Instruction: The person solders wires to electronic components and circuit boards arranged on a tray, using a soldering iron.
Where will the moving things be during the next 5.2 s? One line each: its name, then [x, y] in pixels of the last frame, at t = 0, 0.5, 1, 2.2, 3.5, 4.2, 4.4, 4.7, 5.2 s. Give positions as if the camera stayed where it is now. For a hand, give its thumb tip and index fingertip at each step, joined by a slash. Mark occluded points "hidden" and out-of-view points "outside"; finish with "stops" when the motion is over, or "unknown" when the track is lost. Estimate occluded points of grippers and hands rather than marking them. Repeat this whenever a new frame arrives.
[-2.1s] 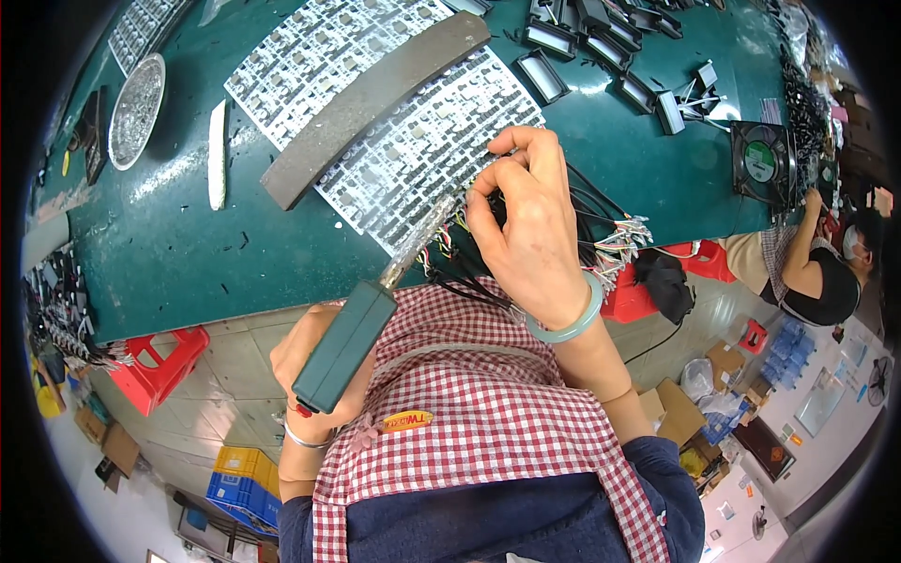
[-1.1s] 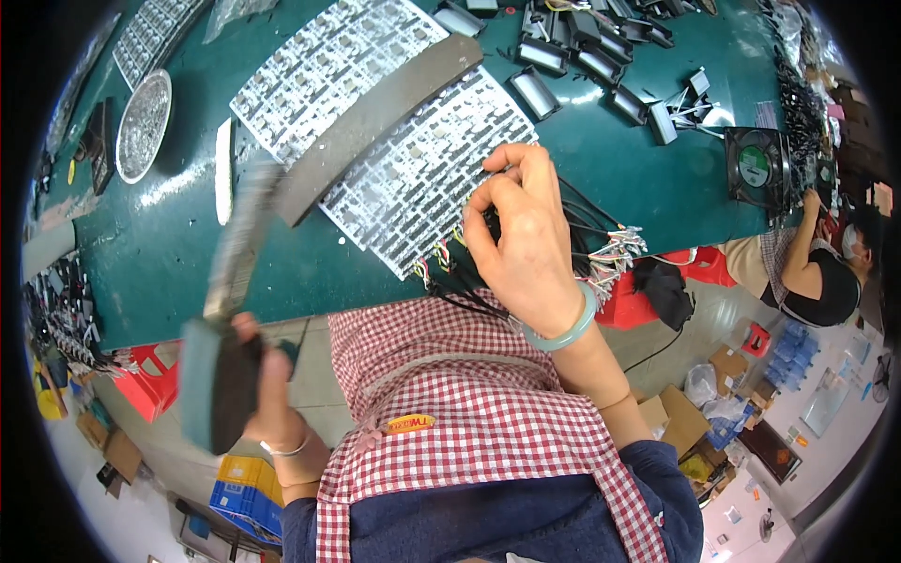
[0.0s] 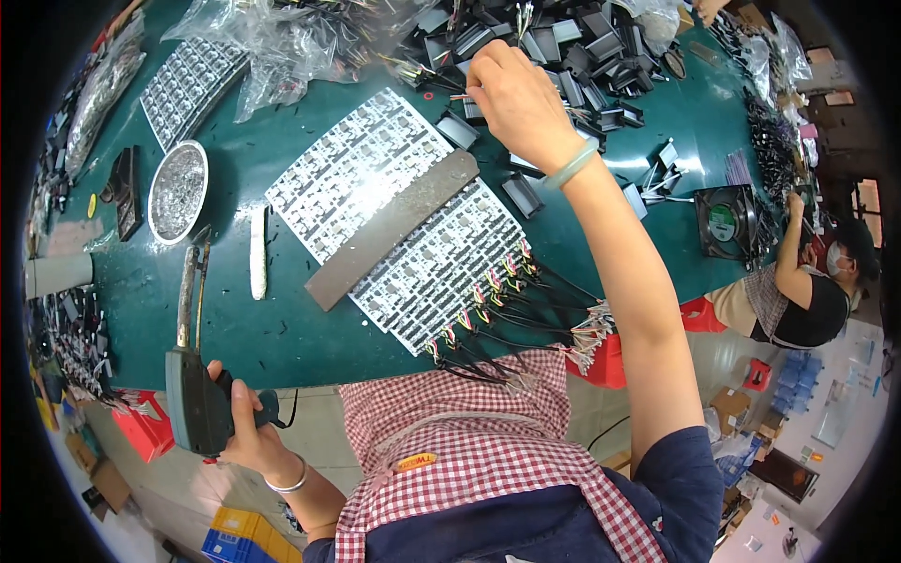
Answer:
dark green soldering gun: [191, 377] [201, 376] [243, 382] [374, 402] [368, 405] [375, 401] [374, 402] [378, 399] [369, 402]
left hand: [234, 381]/[198, 366] [242, 380]/[212, 362] [286, 394]/[243, 370] [388, 420]/[378, 399] stops
right hand: [474, 91]/[474, 90] [469, 105]/[465, 95] [506, 285]/[512, 278] [477, 302]/[483, 303] stops

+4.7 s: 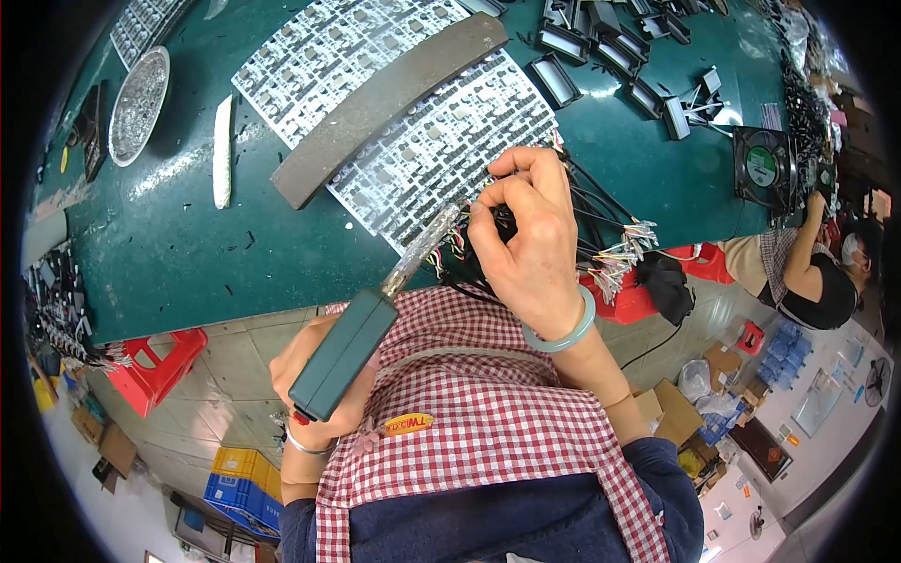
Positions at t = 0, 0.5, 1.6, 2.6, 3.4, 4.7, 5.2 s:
dark green soldering gun: [360, 329] [350, 334] [343, 330] [357, 319] [358, 314] [169, 319] [278, 329]
left hand: [367, 354]/[358, 331] [365, 357]/[355, 334] [361, 355]/[345, 326] [366, 351]/[354, 327] [363, 349]/[350, 317] [218, 328]/[174, 306] [326, 353]/[288, 316]
right hand: [486, 208]/[495, 209] [486, 207]/[494, 208] [487, 207]/[497, 202] [489, 206]/[496, 210] [490, 206]/[498, 206] [497, 212]/[487, 200] [488, 200]/[489, 193]

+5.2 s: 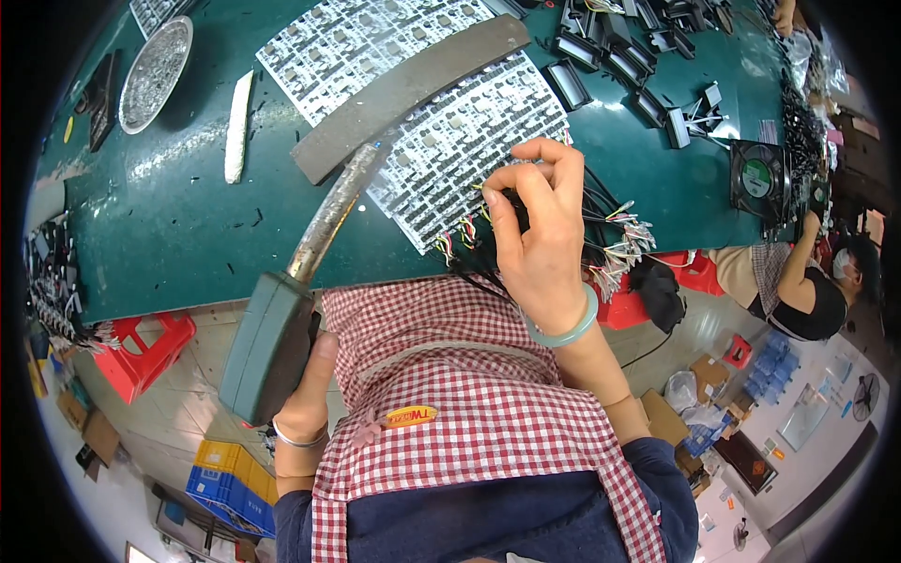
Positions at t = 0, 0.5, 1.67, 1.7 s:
dark green soldering gun: [277, 312] [292, 312] [370, 314] [370, 314]
left hand: [325, 340]/[288, 299] [339, 343]/[301, 299] [372, 345]/[369, 321] [372, 345]/[369, 322]

